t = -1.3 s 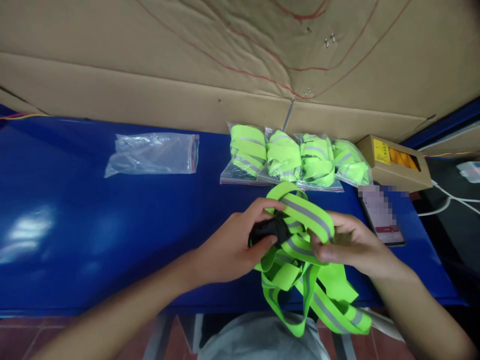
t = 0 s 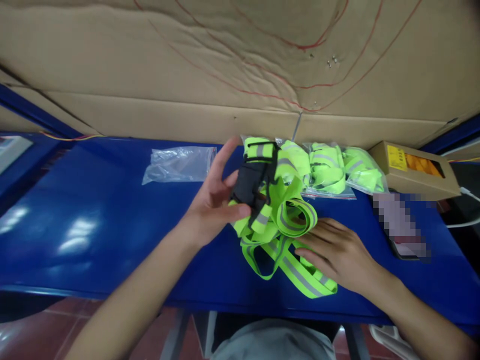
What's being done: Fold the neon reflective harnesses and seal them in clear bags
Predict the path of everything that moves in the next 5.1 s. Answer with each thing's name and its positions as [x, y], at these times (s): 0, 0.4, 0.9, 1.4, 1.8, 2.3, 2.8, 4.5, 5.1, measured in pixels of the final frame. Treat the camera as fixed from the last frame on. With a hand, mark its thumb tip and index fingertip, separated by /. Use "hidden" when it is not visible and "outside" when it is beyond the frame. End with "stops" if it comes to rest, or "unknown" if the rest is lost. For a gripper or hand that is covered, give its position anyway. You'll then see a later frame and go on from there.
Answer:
neon reflective harness with black buckle: [279, 215] [298, 242] [303, 242] [302, 243] [302, 242] [302, 243] [300, 227] [237, 220] [248, 231]
left hand: [257, 210]/[237, 140] [285, 253]/[297, 201] [293, 254]/[295, 230] [288, 246]/[291, 232] [289, 243]/[290, 231] [284, 236]/[285, 225] [257, 198]/[257, 179] [56, 143]/[91, 147] [47, 179]/[73, 180]
right hand: [302, 253]/[294, 245] [324, 247]/[326, 212] [312, 232]/[318, 223] [311, 235]/[311, 228] [313, 234]/[313, 227] [325, 224]/[326, 218] [370, 200]/[371, 183] [348, 255]/[337, 244] [338, 237]/[332, 240]

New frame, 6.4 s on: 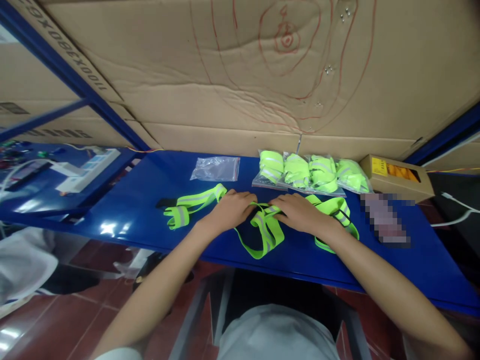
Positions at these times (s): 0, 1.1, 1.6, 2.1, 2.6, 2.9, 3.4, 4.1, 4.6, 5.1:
neon reflective harness with black buckle: [264, 218] [291, 144] [250, 98] [242, 110] [245, 136] [254, 138] [271, 178] [271, 180] [274, 182] [273, 189]
left hand: [254, 205]/[255, 206] outside/[140, 12] outside/[73, 16] unknown
right hand: [275, 213]/[269, 206] [421, 62]/[444, 78] [427, 66]/[443, 40] outside/[397, 62] [325, 114]/[315, 134] [271, 166]/[261, 160] [310, 118]/[258, 143] [279, 145]/[286, 143] [274, 140]/[284, 143] [273, 149]/[283, 174]

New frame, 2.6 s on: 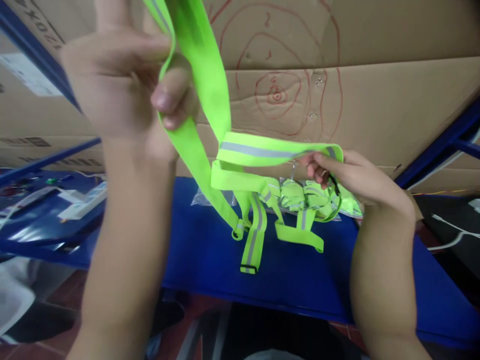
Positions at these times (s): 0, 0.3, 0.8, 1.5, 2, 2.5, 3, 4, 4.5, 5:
neon reflective harness with black buckle: [244, 175] [251, 177] [264, 211] [267, 208] [269, 211] [268, 217] [274, 210] [279, 217] [277, 206] [276, 191]
left hand: [148, 70]/outside [180, 53]/outside [208, 63]/outside [219, 154]/[225, 149] [268, 184]/[253, 169] [269, 189]/[263, 168] [252, 193]/[253, 191] [273, 193]/[264, 193] [253, 154]/[242, 167] [186, 127]/[180, 117]
right hand: [308, 156]/[303, 169] [266, 198]/[258, 191] [293, 164]/[254, 180] [273, 178]/[279, 177] [267, 178]/[276, 179] [267, 183]/[278, 202] [283, 165]/[287, 168] [298, 222]/[271, 177] [302, 187]/[303, 194] [389, 173]/[348, 154]

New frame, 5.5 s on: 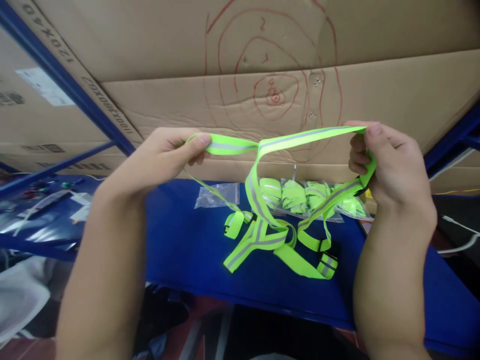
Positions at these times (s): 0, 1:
neon reflective harness with black buckle: [263, 200] [254, 190]
left hand: [213, 139]/[203, 162] [149, 120]/[142, 107]
right hand: [366, 124]/[346, 134] [381, 147]/[385, 122]

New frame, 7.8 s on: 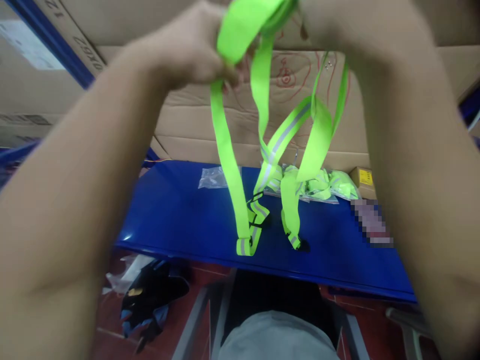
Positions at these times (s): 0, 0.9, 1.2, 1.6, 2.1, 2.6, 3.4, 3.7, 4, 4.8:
neon reflective harness with black buckle: [274, 135] [282, 171] [276, 160] [273, 173] [284, 181] [273, 186] [272, 196] [274, 198] [274, 198] [274, 204]
left hand: [240, 75]/[236, 81] [267, 195]/[272, 191] [297, 186]/[292, 171] [299, 195]/[299, 191] [264, 195]/[261, 183] [262, 193]/[256, 200] [263, 219]/[257, 232] [261, 225]/[258, 231] [256, 226]/[255, 225] [256, 254]/[253, 264]
right hand: [310, 15]/[298, 23] [281, 119]/[284, 117] [260, 115]/[272, 117] [249, 118]/[262, 123] [286, 134]/[289, 122] [262, 198]/[263, 211] [259, 211]/[251, 215] [262, 207]/[255, 209] [262, 207]/[256, 207] [270, 198]/[267, 205]

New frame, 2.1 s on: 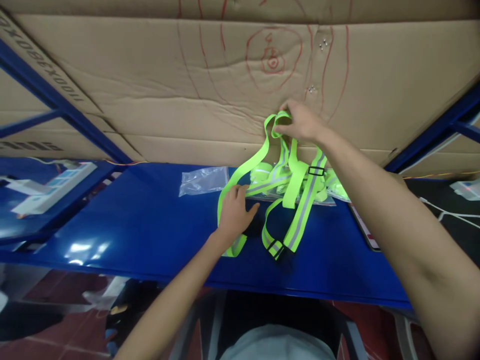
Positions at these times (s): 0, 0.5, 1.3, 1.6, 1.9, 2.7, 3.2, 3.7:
neon reflective harness with black buckle: [276, 185] [264, 192] [263, 204] [265, 206] [265, 207] [265, 213] [262, 217] [265, 217]
left hand: [255, 202]/[250, 187] [250, 201]/[245, 209] [253, 233]/[246, 248] [250, 239]/[247, 245] [245, 241]/[244, 241] [246, 278]/[242, 290] [250, 259]/[239, 279] [241, 249]/[245, 254]
right hand: [276, 129]/[280, 115] [250, 209]/[253, 222] [246, 226]/[239, 228] [251, 220]/[243, 220] [251, 220]/[244, 218] [261, 207]/[257, 214] [252, 218]/[248, 231] [257, 210]/[250, 224]

